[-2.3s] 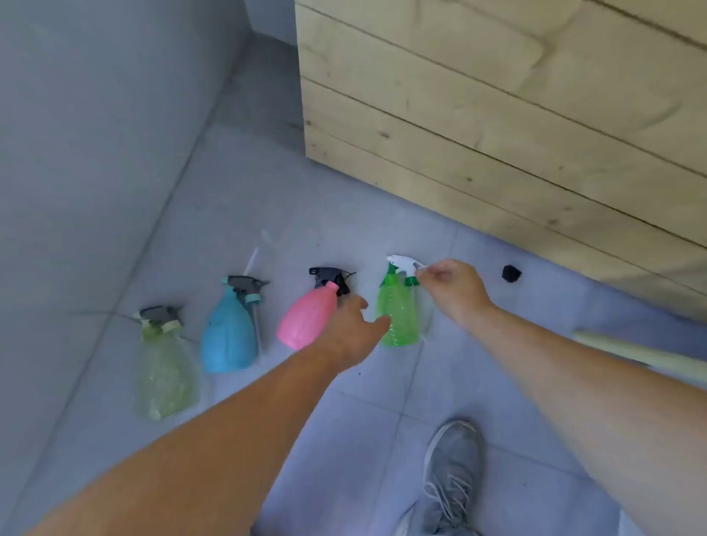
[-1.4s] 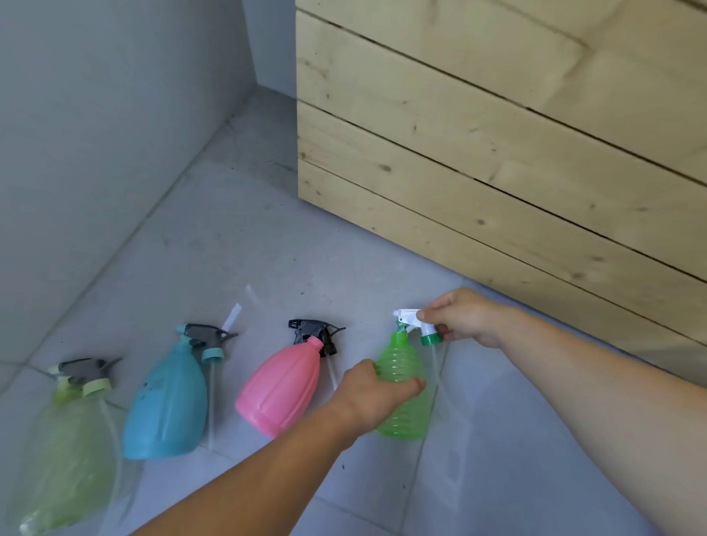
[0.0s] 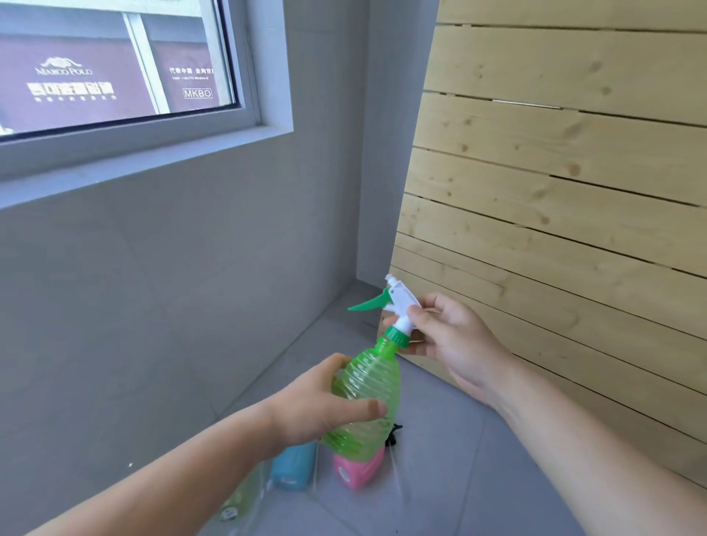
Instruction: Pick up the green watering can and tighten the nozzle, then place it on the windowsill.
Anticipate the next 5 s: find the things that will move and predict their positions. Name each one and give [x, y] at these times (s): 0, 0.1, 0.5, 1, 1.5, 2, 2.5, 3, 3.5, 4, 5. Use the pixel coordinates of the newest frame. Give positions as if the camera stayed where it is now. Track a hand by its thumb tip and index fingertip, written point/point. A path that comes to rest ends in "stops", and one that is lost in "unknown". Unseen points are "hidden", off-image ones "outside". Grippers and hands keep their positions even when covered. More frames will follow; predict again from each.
green ribbed spray bottle: [367, 402] [369, 406] [372, 412] [372, 416] [372, 418] [368, 420] [369, 400] [369, 395] [371, 401] [373, 395] [373, 376]
white and green spray nozzle: [400, 301] [400, 305] [409, 318] [409, 316] [414, 319] [415, 317] [414, 312] [411, 313] [408, 314] [409, 309] [395, 282]
left hand: [386, 411]/[368, 381] [386, 412]/[371, 384] [390, 422]/[378, 387] [387, 420]/[391, 396] [384, 413]/[392, 393] [369, 407]/[382, 410] [394, 398]/[371, 376] [390, 385]/[380, 373] [398, 397]/[375, 379] [398, 393]/[374, 373] [393, 377]/[387, 358]
right hand: [410, 308]/[403, 311] [403, 320]/[396, 311] [405, 351]/[392, 320] [408, 354]/[392, 323] [413, 356]/[391, 326] [412, 357]/[391, 329] [397, 349]/[396, 319] [390, 332]/[392, 317] [386, 321]/[398, 326] [389, 332]/[386, 313] [402, 316]/[384, 314]

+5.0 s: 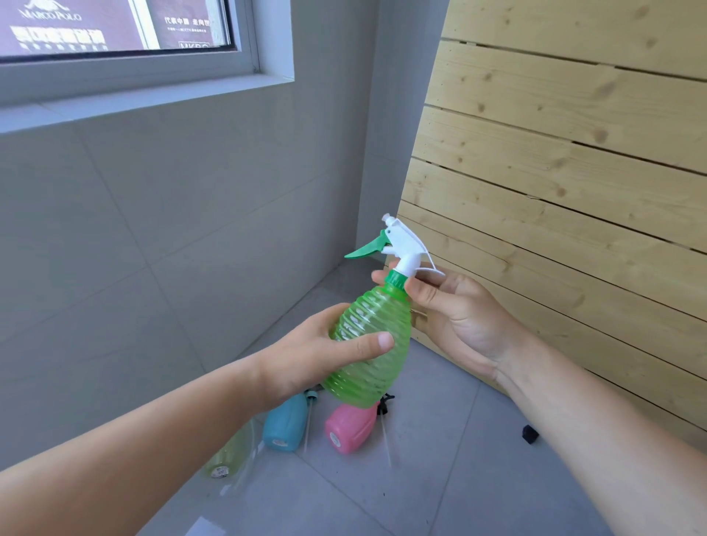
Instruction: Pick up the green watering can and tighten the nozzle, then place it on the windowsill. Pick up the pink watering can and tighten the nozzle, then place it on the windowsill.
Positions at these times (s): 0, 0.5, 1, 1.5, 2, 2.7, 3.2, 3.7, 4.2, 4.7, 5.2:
green ribbed spray bottle: [370, 345] [374, 340] [352, 316] [263, 173] [198, 53] stops
white and green spray nozzle: [401, 242] [390, 234] [350, 207] [232, 43] outside outside outside stops
pink spray bottle: [350, 427] [350, 427] [350, 427] [350, 427] [350, 427] [350, 427] [350, 427] [350, 427] [361, 411] [350, 422] [366, 382]
black spray nozzle: [384, 403] [384, 403] [384, 403] [384, 403] [384, 403] [384, 403] [384, 403] [384, 403] [373, 398] [373, 402] [398, 364]
left hand: [392, 346]/[386, 327] [401, 349]/[381, 319] [371, 309]/[361, 298] [242, 165]/[254, 146] [184, 34]/[179, 32] [186, 26]/[161, 27] [242, 99]/[233, 97] [346, 328]/[335, 332] [370, 422]/[347, 405] [360, 421]/[341, 425] [377, 383]/[362, 379]
right hand: [405, 283]/[385, 280] [393, 272]/[378, 273] [380, 275]/[373, 258] [255, 172]/[251, 130] [186, 35]/[201, 24] [193, 28]/[222, 10] [288, 135]/[286, 144] [373, 336]/[375, 337] [376, 391]/[384, 391] [375, 404]/[386, 408] [396, 367]/[405, 361]

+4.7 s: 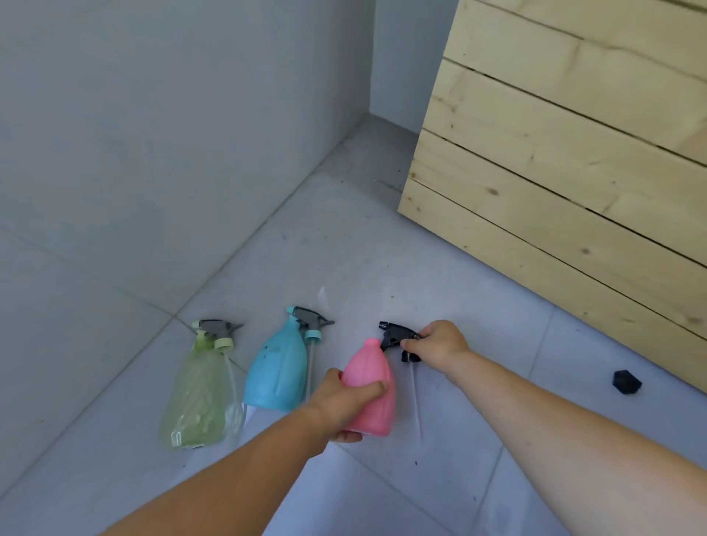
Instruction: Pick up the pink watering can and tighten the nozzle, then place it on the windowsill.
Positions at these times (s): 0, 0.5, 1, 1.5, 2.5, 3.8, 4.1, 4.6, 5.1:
pink spray bottle: [369, 389] [399, 379] hidden hidden hidden hidden hidden hidden hidden
black spray nozzle: [400, 335] [450, 307] hidden hidden hidden hidden hidden hidden hidden
left hand: [383, 382]/[356, 378] [422, 379]/[387, 343] unknown
right hand: [403, 346]/[421, 355] [447, 317]/[464, 307] unknown

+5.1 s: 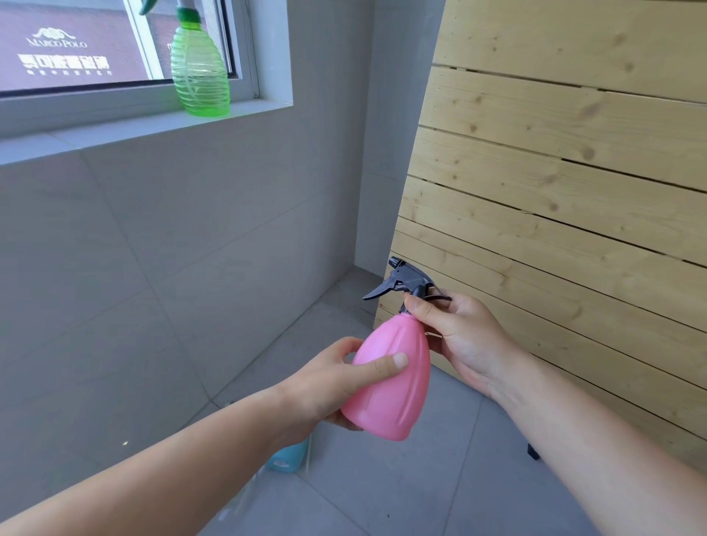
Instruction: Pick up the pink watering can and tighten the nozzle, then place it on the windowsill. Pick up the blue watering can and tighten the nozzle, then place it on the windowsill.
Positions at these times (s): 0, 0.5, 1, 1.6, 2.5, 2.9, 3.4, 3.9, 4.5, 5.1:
pink spray bottle: [389, 378] [390, 380] [389, 378] [381, 376] [226, 205] [118, 81] [124, 80] stops
black spray nozzle: [410, 280] [407, 277] [405, 265] [399, 270] [176, 77] outside outside outside stops
blue spray bottle: [288, 458] [288, 458] [288, 458] [288, 458] [288, 458] [288, 458] [288, 458] [288, 458] [288, 458] [290, 434]
grey and blue spray nozzle: hidden hidden hidden hidden hidden hidden hidden hidden [279, 387] [306, 398]
left hand: [406, 359]/[385, 355] [406, 353]/[402, 360] [410, 364]/[403, 350] [403, 368]/[386, 345] [206, 191]/[216, 168] [101, 69]/[94, 53] [122, 66]/[89, 46] [125, 66]/[72, 48] [241, 260]/[234, 276] [301, 422]/[274, 421]
right hand: [403, 299]/[400, 303] [405, 296]/[399, 299] [412, 289]/[388, 290] [402, 294]/[386, 293] [230, 202]/[235, 158] [115, 71]/[122, 36] [119, 64]/[131, 38] [143, 72]/[159, 49] [291, 293]/[292, 297] [307, 401]/[322, 398]

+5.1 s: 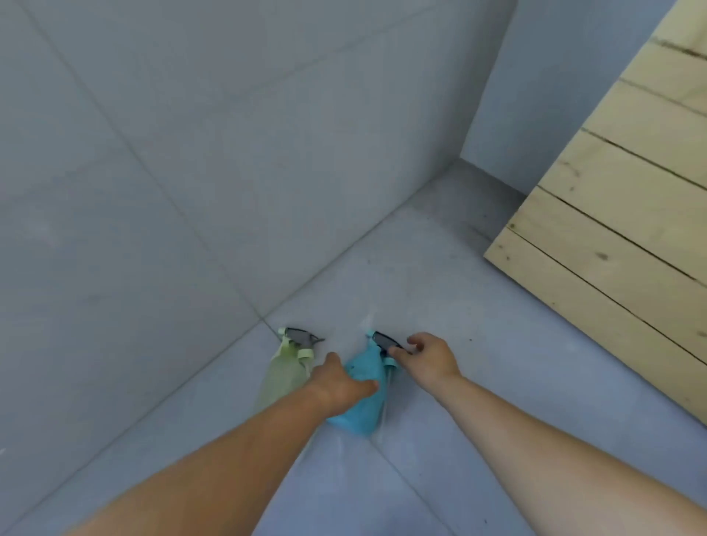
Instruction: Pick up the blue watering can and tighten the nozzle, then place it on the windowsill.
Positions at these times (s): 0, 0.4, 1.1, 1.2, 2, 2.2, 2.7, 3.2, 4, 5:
blue spray bottle: [362, 392] [365, 398] [428, 399] [452, 406] outside outside outside outside outside outside
grey and blue spray nozzle: [386, 344] [387, 353] [527, 309] [604, 282] hidden hidden hidden hidden hidden hidden
left hand: [379, 382]/[340, 365] [384, 386]/[357, 387] [475, 425]/[439, 388] [517, 457]/[470, 394] outside/[618, 480] unknown
right hand: [388, 350]/[405, 345] [383, 356]/[400, 362] [520, 304]/[519, 319] [583, 272]/[573, 282] unknown

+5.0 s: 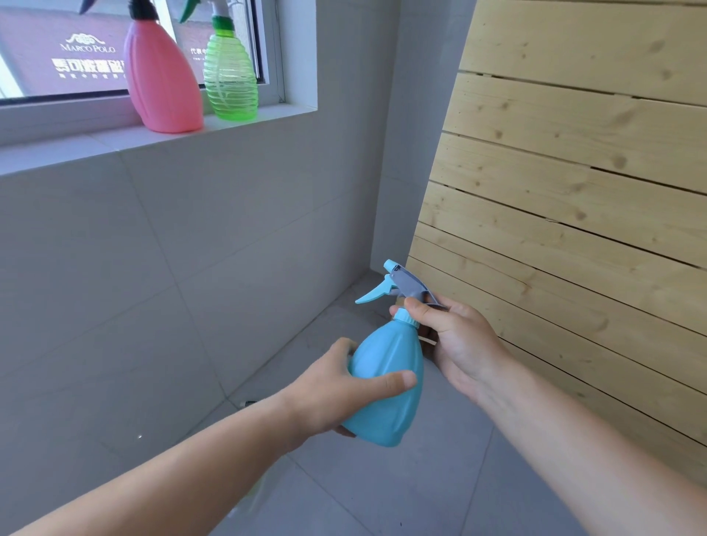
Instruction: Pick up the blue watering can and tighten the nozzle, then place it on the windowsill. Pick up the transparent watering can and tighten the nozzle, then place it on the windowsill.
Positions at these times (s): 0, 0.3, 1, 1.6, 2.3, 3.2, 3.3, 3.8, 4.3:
blue spray bottle: [386, 381] [387, 390] [376, 382] [247, 215] [56, 87] [60, 84] [60, 84] [60, 84] hidden
grey and blue spray nozzle: [405, 284] [404, 277] [402, 276] [227, 84] outside outside outside outside hidden
left hand: [415, 377]/[380, 363] [403, 376]/[408, 376] [404, 382]/[385, 358] [213, 192]/[237, 169] [10, 71]/[28, 69] [17, 60]/outside [20, 66]/outside [184, 276]/[177, 286] [238, 428]/[219, 434]
right hand: [404, 302]/[395, 296] [412, 292]/[394, 293] [403, 295]/[391, 296] [260, 234]/[262, 173] [60, 92]/[63, 34] [107, 95]/[133, 62] [120, 109]/[144, 84] [230, 295]/[229, 295] [262, 403]/[267, 405]

